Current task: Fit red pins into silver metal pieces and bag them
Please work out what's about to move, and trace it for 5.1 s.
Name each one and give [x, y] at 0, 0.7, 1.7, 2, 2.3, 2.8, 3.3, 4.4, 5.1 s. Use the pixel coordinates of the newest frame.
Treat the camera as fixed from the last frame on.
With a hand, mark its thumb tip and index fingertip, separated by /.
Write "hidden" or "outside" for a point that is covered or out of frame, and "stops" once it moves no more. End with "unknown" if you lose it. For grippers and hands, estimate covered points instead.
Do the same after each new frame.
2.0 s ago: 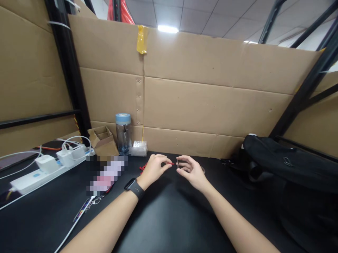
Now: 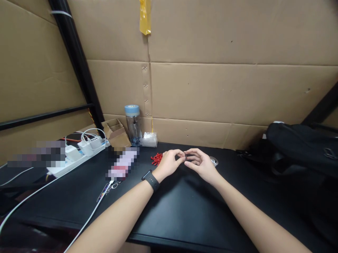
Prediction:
silver metal disc: [185, 156] [187, 157] [187, 165] [193, 157] [198, 155] [197, 155] [197, 155] hidden hidden
red pin: [184, 156] [187, 156] [190, 164] [196, 157] [200, 153] stops
silver metal disc: hidden hidden hidden hidden hidden [210, 160] [211, 161] [190, 154] [185, 155]
red pin: hidden hidden hidden hidden hidden hidden [161, 158] [179, 153] [182, 155]
left hand: [184, 159]/[186, 159] [186, 158]/[186, 158] [185, 164]/[188, 161] [178, 161]/[184, 158] [166, 156]/[168, 155] [160, 159]/[163, 159] [158, 159]/[160, 160] [178, 155]/[179, 154] [184, 154]/[184, 155]
right hand: [186, 163]/[187, 153] [189, 158]/[187, 158] [193, 162]/[193, 164] [198, 155]/[198, 157] [204, 151]/[203, 148] [212, 167]/[208, 158] [214, 166]/[210, 159] [192, 161]/[190, 150] [186, 163]/[188, 151]

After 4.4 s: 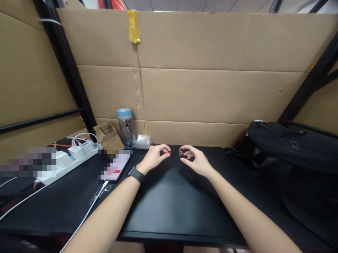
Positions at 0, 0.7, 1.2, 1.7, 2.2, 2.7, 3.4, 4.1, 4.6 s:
silver metal disc: hidden hidden hidden hidden hidden [188, 153] [184, 157] stops
silver metal disc: [181, 153] [176, 154] [177, 154] [177, 161] [177, 169] [174, 161] [177, 160] stops
red pin: [171, 153] [174, 154] [176, 154] [177, 159] [176, 168] [172, 157] [177, 157] stops
small clear plastic bag: hidden hidden hidden hidden hidden hidden [148, 141] [166, 142] [173, 147]
left hand: [170, 154]/[171, 153] [175, 153]/[176, 154] [175, 155]/[176, 156] [178, 156]/[178, 156] [178, 169]/[176, 169] [173, 165]/[175, 163] [146, 141]/[149, 135] [166, 148]/[168, 149] [171, 159]/[181, 158]
right hand: [182, 159]/[181, 149] [177, 161]/[178, 150] [178, 159]/[179, 157] [180, 161]/[181, 163] [180, 163]/[180, 165] [194, 158]/[187, 154] [188, 159]/[183, 158] [188, 160]/[183, 158] [187, 160]/[180, 156]

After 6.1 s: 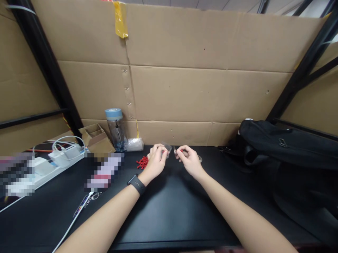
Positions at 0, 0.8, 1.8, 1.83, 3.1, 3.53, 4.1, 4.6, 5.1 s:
silver metal disc: [175, 152] [172, 155] [176, 153] [176, 153] [183, 168] [181, 167] [179, 165] [175, 161] [174, 159]
red pin: [182, 150] hidden [181, 153] [181, 153] [181, 166] [179, 165] [177, 163] [173, 161] hidden
silver metal disc: hidden hidden hidden hidden [178, 173] [176, 170] [173, 169] [172, 164] [172, 162]
small clear plastic bag: [167, 150] [166, 149] [164, 151] [164, 151] [172, 160] [171, 161] [170, 159] [168, 159] [171, 162]
left hand: [166, 152]/[167, 153] [169, 153]/[170, 155] [156, 155]/[161, 154] [155, 156]/[161, 155] [172, 168]/[173, 166] [172, 167]/[171, 167] [169, 171]/[172, 164] [170, 170]/[172, 161] [170, 172]/[173, 160]
right hand: [178, 151]/[178, 153] [174, 155]/[175, 156] [174, 159]/[174, 151] [175, 158]/[175, 150] [180, 176]/[178, 173] [176, 173]/[177, 169] [174, 171]/[174, 168] [172, 165]/[174, 158] [175, 160]/[175, 156]

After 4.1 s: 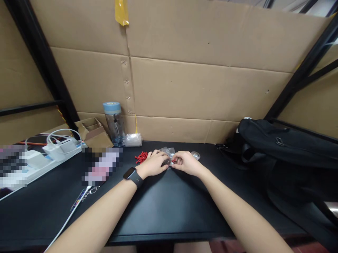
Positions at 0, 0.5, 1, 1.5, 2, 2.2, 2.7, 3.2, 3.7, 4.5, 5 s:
silver metal disc: [178, 161] [174, 157] [173, 155] [173, 154] [171, 155] [171, 155] [171, 156] [172, 157] [171, 158] [171, 151] [175, 151]
red pin: [176, 160] [171, 157] hidden hidden hidden hidden hidden [173, 156] [173, 157] [171, 151] [174, 151]
silver metal disc: [172, 164] [170, 160] [171, 158] [171, 155] [168, 157] [168, 157] [168, 157] [168, 157] [167, 158] [168, 152] [171, 151]
left hand: [168, 166]/[171, 160] [168, 166]/[170, 157] [168, 167]/[172, 156] [165, 160]/[170, 156] [165, 161]/[169, 156] [170, 159]/[168, 158] [167, 152]/[167, 155] [164, 152]/[164, 158] [164, 154]/[161, 161] [165, 149]/[168, 149] [172, 162]/[176, 154]
right hand: [173, 167]/[173, 163] [170, 161]/[173, 154] [173, 156]/[174, 153] [180, 155]/[175, 153] [177, 155]/[176, 156] [177, 156]/[176, 156] [178, 156]/[178, 157] [177, 157]/[179, 162] [177, 157]/[172, 157] [174, 151]/[173, 152] [176, 152]/[176, 146]

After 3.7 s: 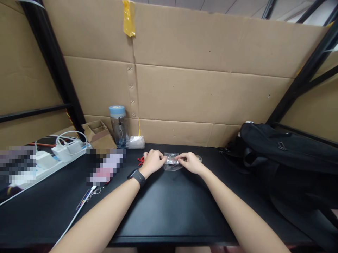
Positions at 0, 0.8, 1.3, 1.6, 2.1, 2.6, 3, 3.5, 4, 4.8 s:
silver metal disc: [173, 161] [173, 153] [177, 154] [175, 155] [156, 146] stops
red pin: [175, 160] [173, 153] [176, 154] [174, 155] [154, 147] hidden hidden hidden hidden hidden
silver metal disc: [170, 161] [170, 154] [173, 154] [172, 155] [151, 145] stops
small clear plastic bag: [171, 161] [171, 154] [174, 154] [173, 155] [153, 146] [155, 145] [151, 145] stops
silver metal disc: hidden hidden hidden hidden hidden hidden [196, 157] [197, 157] [190, 152] [178, 155]
red pin: hidden hidden hidden hidden hidden hidden hidden hidden [143, 156] [174, 156]
left hand: [166, 157]/[163, 164] [167, 151]/[170, 152] [174, 165]/[178, 157] [176, 166]/[178, 158] [161, 154]/[158, 151] [161, 150]/[161, 149] [144, 147]/[150, 145] [148, 154]/[145, 155] [142, 157]/[142, 157] [173, 156]/[173, 157]
right hand: [179, 160]/[174, 160] [176, 154]/[175, 155] [178, 155]/[178, 149] [181, 155]/[180, 155] [184, 155]/[182, 155] [183, 158]/[181, 158] [197, 163]/[192, 155] [196, 162]/[195, 155] [190, 159]/[187, 149] [176, 163]/[177, 150]

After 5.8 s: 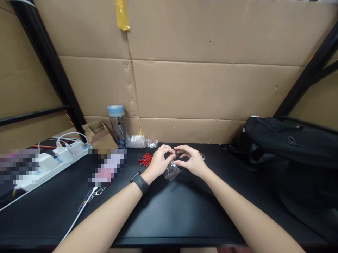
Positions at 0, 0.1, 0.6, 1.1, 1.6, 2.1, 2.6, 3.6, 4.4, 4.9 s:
silver metal disc: [175, 154] [176, 154] [176, 153] [178, 158] [184, 157] [182, 160] [182, 160] [182, 160] [182, 160] hidden
red pin: [174, 154] [175, 154] [175, 153] [178, 156] [187, 155] [182, 155] [182, 155] hidden hidden hidden
silver metal disc: hidden hidden hidden hidden hidden [198, 155] [199, 155] [173, 152] [174, 152] [179, 160]
red pin: hidden hidden hidden hidden hidden [155, 156] [170, 157] [171, 153] [174, 152] [181, 158]
left hand: [174, 155]/[175, 156] [175, 155]/[176, 156] [174, 154]/[175, 155] [178, 157]/[177, 157] [151, 150]/[151, 153] [155, 154]/[155, 157] [171, 159]/[171, 158] [173, 154]/[174, 154] [172, 154]/[173, 154] [174, 154]/[176, 153]
right hand: [174, 163]/[174, 149] [174, 163]/[175, 149] [179, 153]/[177, 155] [179, 155]/[177, 159] [190, 152]/[190, 155] [200, 160]/[196, 155] [201, 160]/[196, 154] [174, 161]/[175, 146] [177, 154]/[176, 156] [180, 154]/[181, 158]

